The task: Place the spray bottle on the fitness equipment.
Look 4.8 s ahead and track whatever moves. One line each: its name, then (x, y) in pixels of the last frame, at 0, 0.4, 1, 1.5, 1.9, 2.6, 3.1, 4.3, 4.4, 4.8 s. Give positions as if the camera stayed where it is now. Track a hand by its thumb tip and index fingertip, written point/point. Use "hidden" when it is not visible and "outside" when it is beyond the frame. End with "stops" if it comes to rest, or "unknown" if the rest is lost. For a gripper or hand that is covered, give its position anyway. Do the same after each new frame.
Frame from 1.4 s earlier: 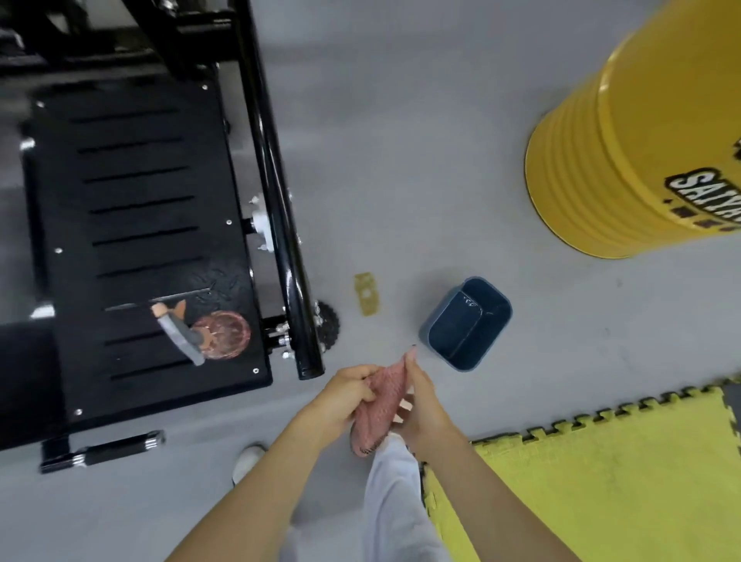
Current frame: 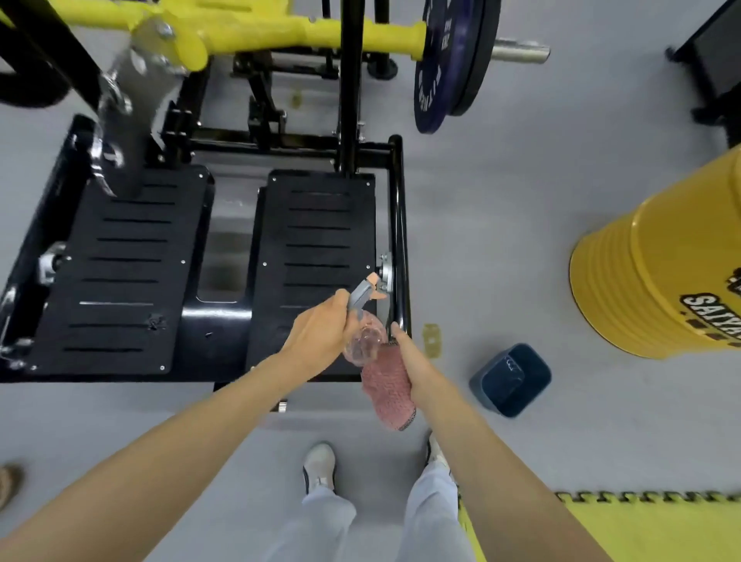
pink towel: (389, 388) (360, 321) (471, 16) outside outside hidden hidden outside outside outside
clear pink spray bottle: (364, 329) (342, 222) outside outside outside hidden hidden hidden hidden outside
left hand: (355, 306)/(343, 316) (342, 95)/(319, 132) unknown
right hand: (389, 318)/(379, 347) (366, 209)/(337, 250) outside outside outside unknown

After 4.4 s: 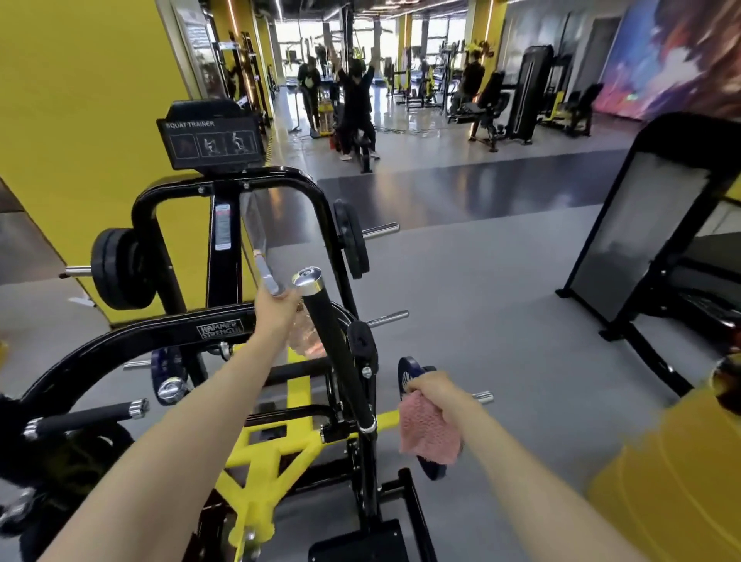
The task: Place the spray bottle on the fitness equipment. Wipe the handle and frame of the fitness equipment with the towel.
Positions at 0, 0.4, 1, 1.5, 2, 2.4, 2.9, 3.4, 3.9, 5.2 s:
pink towel: (427, 429) (406, 392) (392, 377) (403, 386) (405, 464) (336, 508) (267, 507) (263, 517) (269, 488) (269, 513)
clear pink spray bottle: (301, 329) (357, 315) (366, 313) (358, 307) (361, 319) stops
left hand: (298, 293)/(291, 286) (364, 293)/(358, 281) (381, 299)/(363, 271) (341, 322)/(342, 315) (348, 467)/(345, 467) (334, 482)/(331, 499) (266, 492)/(273, 470) (249, 496)/(244, 516) (252, 491)/(246, 514) (191, 481)/(219, 467)
right hand: (405, 388)/(411, 389) (401, 357)/(396, 352) (381, 341)/(381, 331) (389, 350)/(388, 353) (386, 429)/(386, 433) (330, 460)/(333, 465) (303, 476)/(304, 476) (274, 435)/(276, 435) (272, 427)/(270, 421) (282, 456)/(281, 441)

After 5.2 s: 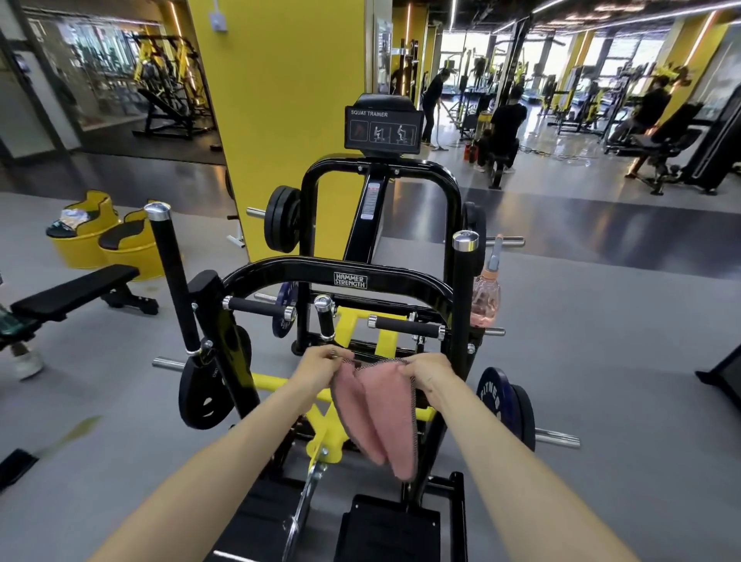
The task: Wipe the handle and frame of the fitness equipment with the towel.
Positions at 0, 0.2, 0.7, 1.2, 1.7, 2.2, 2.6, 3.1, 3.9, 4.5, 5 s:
pink towel: (379, 411) (352, 402) (378, 405) (344, 366) (351, 391) (373, 419) (390, 393) (386, 390) (388, 377) (403, 368) (378, 387)
left hand: (334, 364)/(354, 362) (351, 364)/(348, 355) (371, 352)/(379, 357) (327, 299)/(323, 311) (347, 339)/(337, 352) (389, 371)/(399, 362) (379, 360)/(392, 345) (385, 349)/(372, 353) (384, 321)/(388, 326) (406, 381)/(411, 378) (389, 366)/(395, 367)
right hand: (396, 376)/(397, 366) (397, 362)/(392, 353) (369, 370)/(368, 352) (380, 380)/(392, 377) (382, 356)/(375, 355) (386, 342)/(384, 354) (396, 350)/(379, 348) (421, 350)/(429, 364) (383, 342)/(388, 324) (436, 328)/(434, 306) (422, 374)/(419, 349)

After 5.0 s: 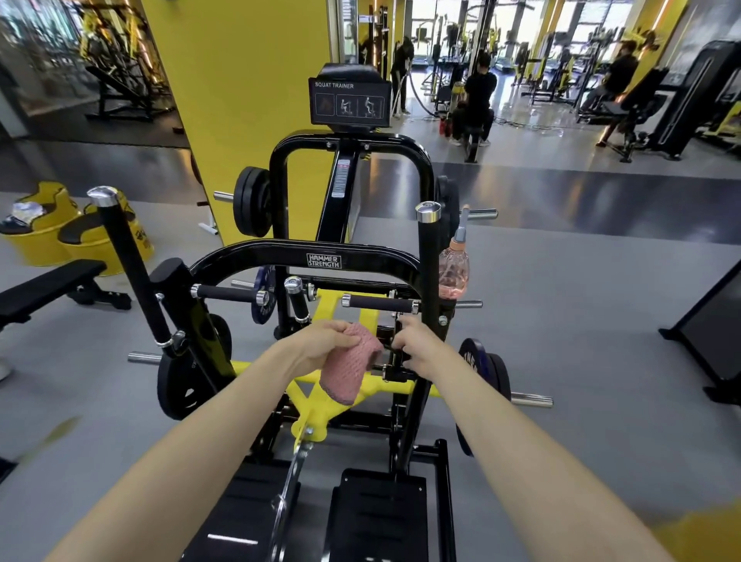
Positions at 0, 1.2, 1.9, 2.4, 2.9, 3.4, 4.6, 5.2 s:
pink towel: (350, 363) (390, 300) (442, 203) (448, 200) (432, 217) (412, 217) (418, 314) (425, 368)
left hand: (359, 342)/(366, 343) (401, 296)/(395, 296) (429, 204)/(442, 193) (436, 201)/(432, 211) (415, 240)/(438, 228) (405, 219)/(413, 208) (417, 323)/(420, 315) (425, 350)/(426, 356)
right hand: (393, 348)/(390, 323) (406, 275)/(389, 288) (429, 240)/(444, 222) (419, 243)/(423, 234) (429, 248)/(437, 253) (417, 243)/(415, 232) (414, 200)/(415, 221) (418, 205)/(421, 217)

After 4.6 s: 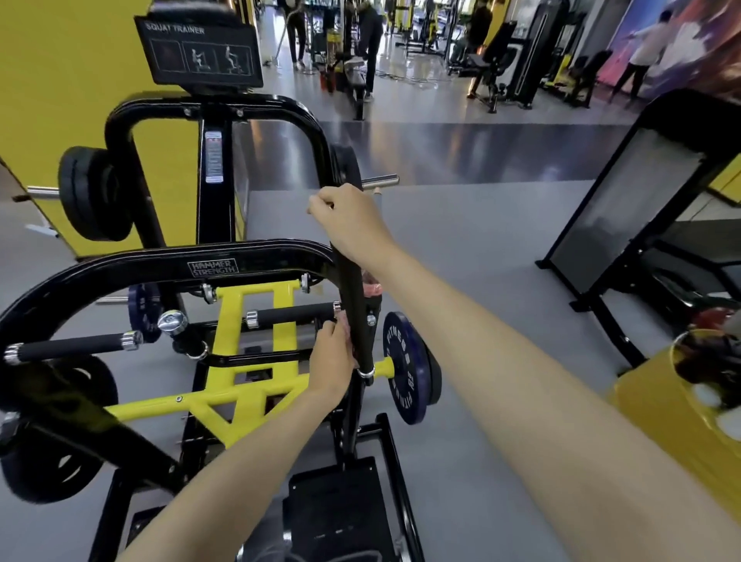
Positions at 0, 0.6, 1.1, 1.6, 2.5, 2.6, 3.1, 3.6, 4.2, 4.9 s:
pink towel: (344, 324) (361, 378) (343, 323) (319, 255) (352, 241) (354, 255) (367, 319) (369, 351) (353, 360) (351, 270)
left hand: (345, 336)/(346, 324) (358, 358)/(359, 363) (339, 312)/(351, 305) (310, 251)/(317, 229) (351, 249)/(360, 226) (346, 265)/(355, 246) (342, 334)/(365, 310) (351, 365)/(369, 348) (349, 384)/(354, 378) (346, 293)/(364, 274)
right hand: (318, 197)/(322, 223) (323, 204)/(331, 221) (321, 207)/(333, 229) (301, 182)/(312, 220) (354, 187)/(339, 221) (343, 207)/(342, 233) (334, 200)/(325, 242) (329, 196)/(324, 231) (335, 192)/(327, 233) (359, 195)/(345, 232)

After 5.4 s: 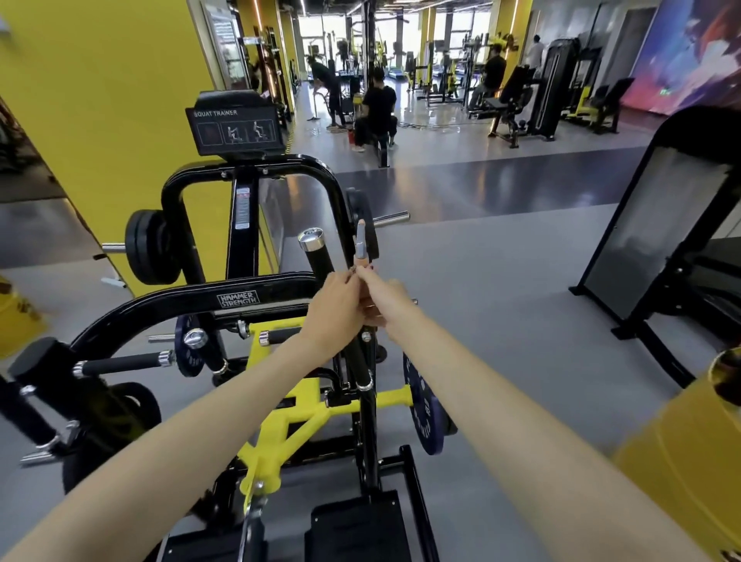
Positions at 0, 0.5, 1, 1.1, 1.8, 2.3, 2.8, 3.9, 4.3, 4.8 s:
pink towel: (366, 304) (346, 259) (342, 273) (344, 283) (365, 347) (373, 390) (371, 372) (346, 276) (308, 213) (301, 275)
left hand: (356, 299)/(362, 271) (289, 230)/(292, 214) (319, 220)/(323, 238) (317, 220)/(322, 235) (312, 220)/(328, 232) (309, 221)/(321, 222) (309, 220)/(321, 221) (316, 226)/(330, 230) (309, 208)/(319, 201) (293, 265)/(298, 257)
right hand: (355, 269)/(353, 289) (352, 247)/(358, 249) (341, 263)/(332, 268) (346, 275)/(336, 271) (375, 347)/(361, 349) (381, 375)/(366, 374) (374, 373)/(371, 375) (327, 249)/(313, 247) (312, 203)/(301, 211) (301, 209)/(301, 222)

